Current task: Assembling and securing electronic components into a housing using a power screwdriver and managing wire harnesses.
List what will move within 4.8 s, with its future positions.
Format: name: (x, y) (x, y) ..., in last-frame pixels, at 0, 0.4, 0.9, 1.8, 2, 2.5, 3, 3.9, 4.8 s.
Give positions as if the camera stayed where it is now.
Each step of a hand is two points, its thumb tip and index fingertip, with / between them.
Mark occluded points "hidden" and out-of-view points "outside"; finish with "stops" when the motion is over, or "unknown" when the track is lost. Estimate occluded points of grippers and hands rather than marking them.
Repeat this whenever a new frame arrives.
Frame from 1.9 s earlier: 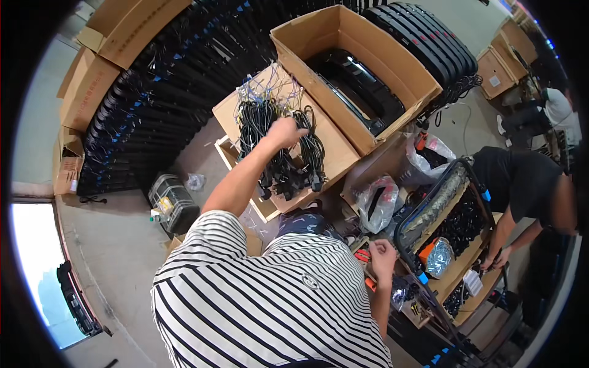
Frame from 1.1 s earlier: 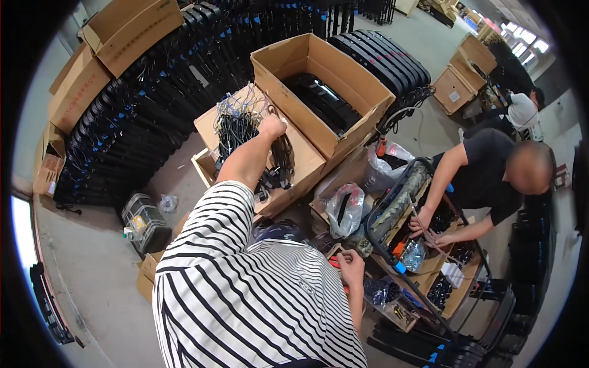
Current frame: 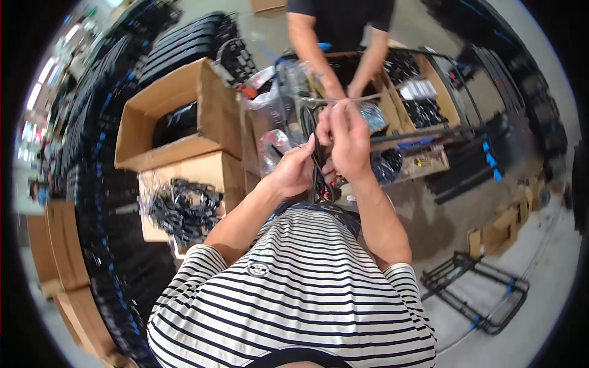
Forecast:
black power cord: (317, 161) (395, 181) (402, 199) (393, 189) (390, 191) (388, 193) (379, 209) (390, 195) (333, 181)
left hand: (315, 133)/(330, 148) (408, 179)/(391, 195) (388, 215)/(378, 209) (394, 188)/(402, 176) (388, 191)/(396, 178) (390, 196)/(394, 188) (381, 203)/(386, 195) (395, 191)/(398, 181) (333, 174)/(333, 173)
right hand: (339, 105)/(331, 116) (494, 133)/(485, 135) (505, 167)/(495, 168) (398, 191)/(385, 198) (396, 190)/(380, 196) (395, 189)/(380, 194) (387, 207)/(376, 221) (392, 198)/(385, 200) (336, 183)/(333, 183)

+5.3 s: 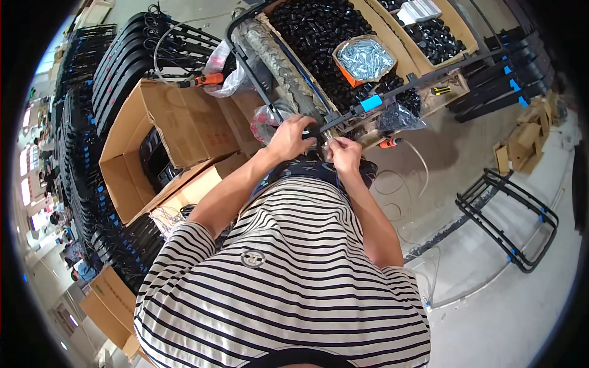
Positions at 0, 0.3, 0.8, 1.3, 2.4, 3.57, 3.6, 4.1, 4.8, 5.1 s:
black power cord: (329, 145) (327, 146) (323, 143) (327, 140) (319, 136) (325, 155) (325, 156) (323, 155) (329, 156) (334, 155)
small black cord clip: hidden hidden hidden hidden hidden hidden hidden hidden (399, 108) (336, 138)
left hand: (313, 137)/(313, 123) (318, 137)/(316, 126) (321, 137)/(321, 125) (324, 122)/(323, 121) (274, 64)/(272, 65) (318, 137)/(324, 141) (318, 138)/(324, 141) (315, 136)/(320, 139) (325, 148)/(329, 142) (326, 151)/(326, 142)
right hand: (331, 139)/(327, 140) (328, 140)/(325, 141) (326, 137)/(324, 139) (326, 144)/(335, 144) (332, 141)/(331, 135) (387, 117)/(385, 115) (394, 113)/(392, 112) (403, 106)/(400, 103) (399, 110)/(396, 103) (340, 136)/(336, 135)

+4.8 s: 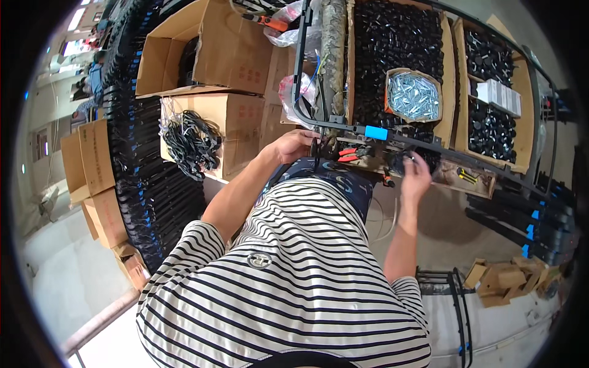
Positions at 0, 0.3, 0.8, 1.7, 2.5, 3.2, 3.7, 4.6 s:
black power cord: (318, 150) (322, 152) (320, 157) (319, 160) (332, 154) (329, 162) (336, 147) (349, 164)
small black cord clip: (410, 158) (336, 140) (325, 143) (323, 148) hidden hidden hidden hidden
left hand: (319, 141)/(327, 139) (318, 144)/(325, 137) (318, 149)/(322, 144) (321, 151)/(325, 143) (330, 142)/(332, 144) (330, 142)/(331, 147) (332, 141)/(333, 147) (334, 148)/(338, 144)
right hand: (409, 160)/(411, 153) (339, 141)/(338, 138) (330, 145)/(330, 145) (328, 147)/(329, 148) (322, 157)/(336, 150) (322, 170)/(335, 170) (323, 150)/(334, 145) (331, 161)/(340, 165)

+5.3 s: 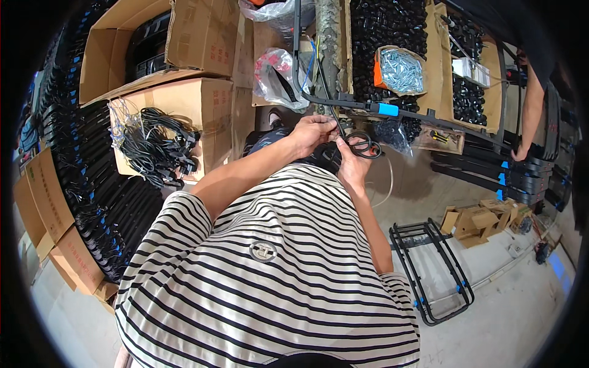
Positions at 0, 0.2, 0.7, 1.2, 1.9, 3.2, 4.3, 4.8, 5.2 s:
black power cord: (357, 144) (356, 143) (356, 143) (358, 147) (316, 152) (321, 152) (319, 158) (319, 159) (316, 154)
red-handled pliers: (337, 127) (337, 127) (337, 127) (337, 127) (337, 127) (338, 164) (338, 167) (337, 168) (333, 166)
small black cord clip: hidden hidden (340, 134) hidden hidden hidden (325, 139) (327, 140) (325, 135)
left hand: (334, 124)/(336, 121) (337, 125)/(338, 122) (340, 133)/(342, 124) (338, 132)/(338, 128) (320, 140)/(322, 139) (318, 137)/(323, 136) (322, 138)/(322, 136) (324, 137)/(329, 136) (324, 131)/(328, 132)
right hand: (339, 141)/(352, 141) (338, 141)/(352, 142) (340, 142)/(353, 142) (339, 141)/(352, 143) (330, 133)/(333, 135) (337, 180)/(334, 167) (329, 191)/(350, 166) (331, 192)/(355, 167) (327, 191)/(347, 170)

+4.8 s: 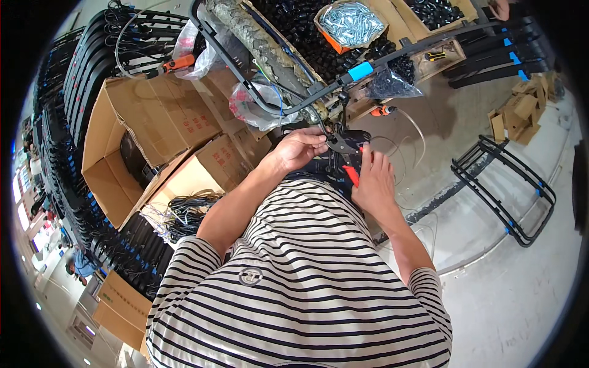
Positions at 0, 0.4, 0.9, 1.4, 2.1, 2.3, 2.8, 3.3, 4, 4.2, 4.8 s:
black power cord: (333, 158) (325, 157) (303, 138) (325, 138) stops
red-handled pliers: (350, 160) (346, 160) (335, 145) (340, 136) (340, 139) (343, 136) (347, 130) (351, 139) (363, 128) (363, 125) (362, 117)
black metal tube frame: (352, 11) (352, 11) (352, 11) (352, 11) (352, 11) (354, 11) (355, 3) (352, 7) (350, 5) outside (346, 4)
left hand: (323, 136)/(328, 132) (319, 131)/(324, 129) (263, 68)/(257, 64) (312, 118)/(307, 109) (318, 120)/(314, 111) (316, 119)/(308, 113) (327, 120)/(310, 111) (324, 124)/(311, 111) (319, 120)/(310, 110) (289, 109)/(277, 101) (125, 153)/(124, 153)
right hand: (361, 182)/(368, 146) (357, 183)/(363, 153) (346, 166)/(353, 137) (351, 155)/(357, 126) (347, 156)/(359, 129) (353, 153)/(356, 127) (358, 143)/(340, 133) (363, 149)/(345, 141) (365, 141)/(354, 135) (359, 125)/(355, 126) (363, 119)/(361, 107)

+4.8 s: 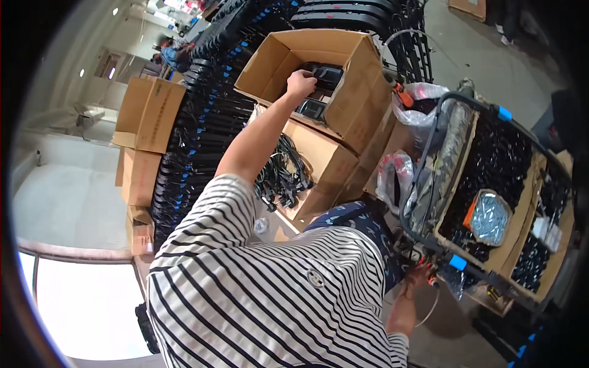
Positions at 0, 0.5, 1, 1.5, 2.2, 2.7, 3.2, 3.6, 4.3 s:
black vented plastic housing: (322, 76) (325, 92) (296, 60) (436, 162) (438, 168) (439, 155) stops
orange power screwdriver: (431, 278) (431, 278) (431, 278) (433, 284) (440, 331) (438, 298) (432, 295) (437, 289) (478, 219)
handful of black screws: hidden hidden hidden hidden hidden hidden hidden (395, 195) (403, 184)
left hand: (315, 79)/(313, 78) (329, 103)/(329, 104) (278, 54)/(277, 56) (444, 151)/(442, 150) (453, 171)/(452, 167) (394, 194)/(395, 192) (398, 202)/(400, 202) (398, 188)/(400, 190) (410, 174)/(413, 183)
right hand: (417, 267)/(426, 260) (401, 305)/(403, 304) (425, 290)/(423, 288) (430, 277)/(429, 274) (442, 315)/(443, 311) (436, 312)/(436, 312) (438, 321)/(436, 320) (445, 309)/(443, 308) (508, 256)/(506, 243)

